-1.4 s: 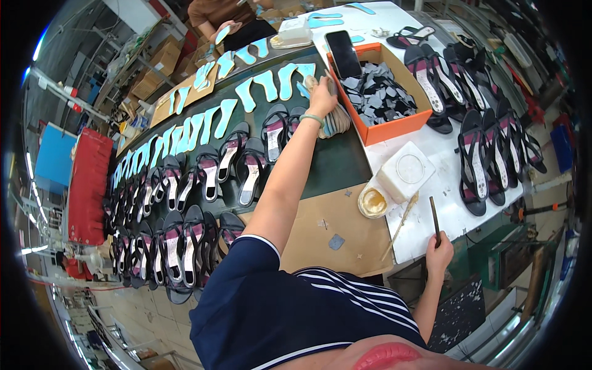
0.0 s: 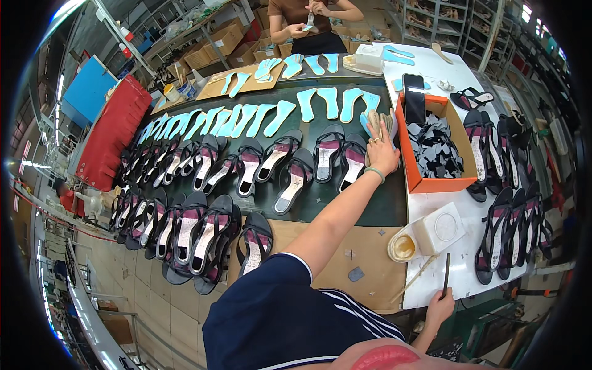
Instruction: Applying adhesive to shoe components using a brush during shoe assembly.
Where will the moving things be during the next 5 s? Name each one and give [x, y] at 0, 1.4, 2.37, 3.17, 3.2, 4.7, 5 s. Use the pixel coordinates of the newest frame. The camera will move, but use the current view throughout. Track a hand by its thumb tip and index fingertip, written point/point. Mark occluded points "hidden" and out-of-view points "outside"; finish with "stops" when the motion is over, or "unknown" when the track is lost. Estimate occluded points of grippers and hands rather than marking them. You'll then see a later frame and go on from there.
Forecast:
long-handled glue brush: [446, 277] [440, 287] [438, 283] [438, 284] [438, 285] [447, 328] [469, 340]
stack of insoles: [383, 131] [386, 149] stops
handful of grey and black pads: hidden hidden [440, 119] [373, 268] [371, 271] [375, 285] [375, 285]
left hand: [395, 151]/[379, 122] [440, 160]/[447, 127] [438, 123]/[438, 113] [359, 259]/[372, 254] [358, 262]/[370, 256] [387, 246]/[380, 251] [487, 253]/[484, 245]
right hand: [442, 292]/[444, 296] [437, 294]/[440, 297] [436, 293]/[438, 294] [435, 294]/[436, 295] [435, 294]/[436, 295] [455, 311]/[449, 303] [485, 336]/[480, 319]

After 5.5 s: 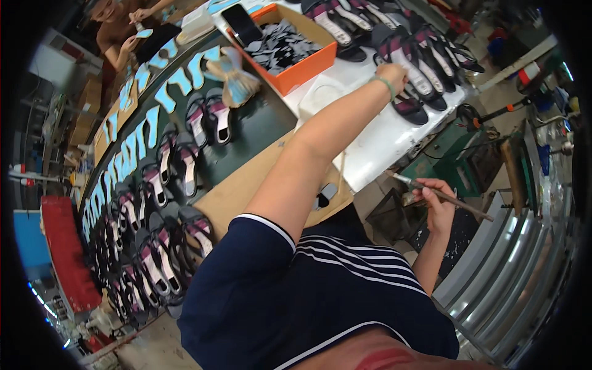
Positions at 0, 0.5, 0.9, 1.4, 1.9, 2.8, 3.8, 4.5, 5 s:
long-handled glue brush: [442, 196] [353, 127] [336, 113] [343, 126] [337, 120] [304, 127] [271, 138] [280, 137] [272, 141]
black strappy sandal: [407, 69] [201, 92] [183, 130] [188, 130] [216, 127] [240, 127] [238, 126] stops
left hand: [401, 70]/[399, 69] [174, 86]/[202, 63] [159, 140]/[172, 117] [165, 134]/[180, 117] [191, 128]/[211, 115] [207, 124]/[233, 108] [205, 126]/[229, 109] [205, 128]/[227, 109] [202, 131]/[225, 110]
right hand: [424, 187]/[425, 181] [319, 139]/[322, 137] [311, 130]/[315, 132] [327, 127]/[325, 134] [360, 112]/[347, 117] [269, 121]/[265, 112] [245, 127]/[240, 117] [252, 121]/[250, 113] [250, 122]/[249, 113]

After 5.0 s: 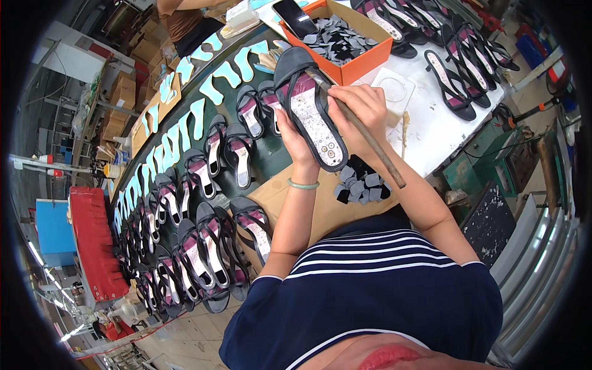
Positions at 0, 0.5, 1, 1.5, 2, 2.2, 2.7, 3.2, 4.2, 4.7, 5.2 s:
long-handled glue brush: [356, 123] [345, 133] [338, 145] [333, 150] [336, 157] [338, 163] [346, 176] [355, 178] [349, 179] [362, 185] [372, 189]
black strappy sandal: [310, 109] [304, 103] [287, 101] [285, 103] [284, 104] [286, 104] [285, 105] [285, 108] [281, 108] [282, 112] [281, 113]
left hand: [275, 110]/[300, 92] [279, 117]/[298, 95] [287, 127]/[298, 108] [285, 132]/[284, 113] [284, 134]/[276, 115] [284, 138]/[282, 120] [282, 133]/[268, 109] [275, 130]/[264, 108] [272, 134]/[265, 112] [266, 137]/[269, 112] [266, 134]/[260, 111]
right hand: [334, 103]/[334, 94] [324, 105]/[327, 96] [312, 114]/[316, 102] [312, 122]/[314, 114] [312, 126]/[316, 121] [314, 129]/[317, 125] [319, 142]/[322, 137] [330, 152]/[331, 148] [328, 155]/[326, 148] [341, 163]/[342, 159] [352, 169]/[352, 165]

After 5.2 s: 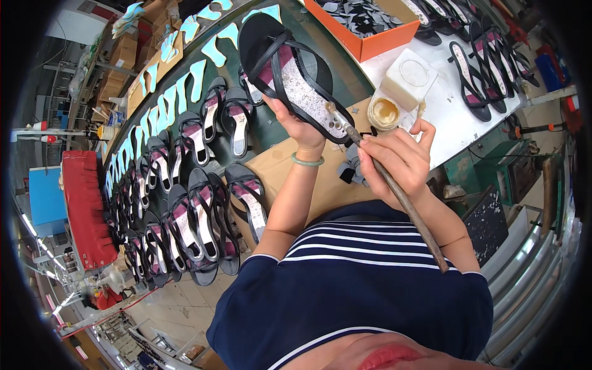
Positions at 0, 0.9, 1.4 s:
long-handled glue brush: [387, 178] [428, 110] [432, 113]
left hand: [272, 101]/[268, 75] [263, 85]/[284, 67] [257, 83]/[285, 70]
right hand: [368, 152]/[369, 148] [404, 113]/[403, 112] [425, 106]/[421, 113]

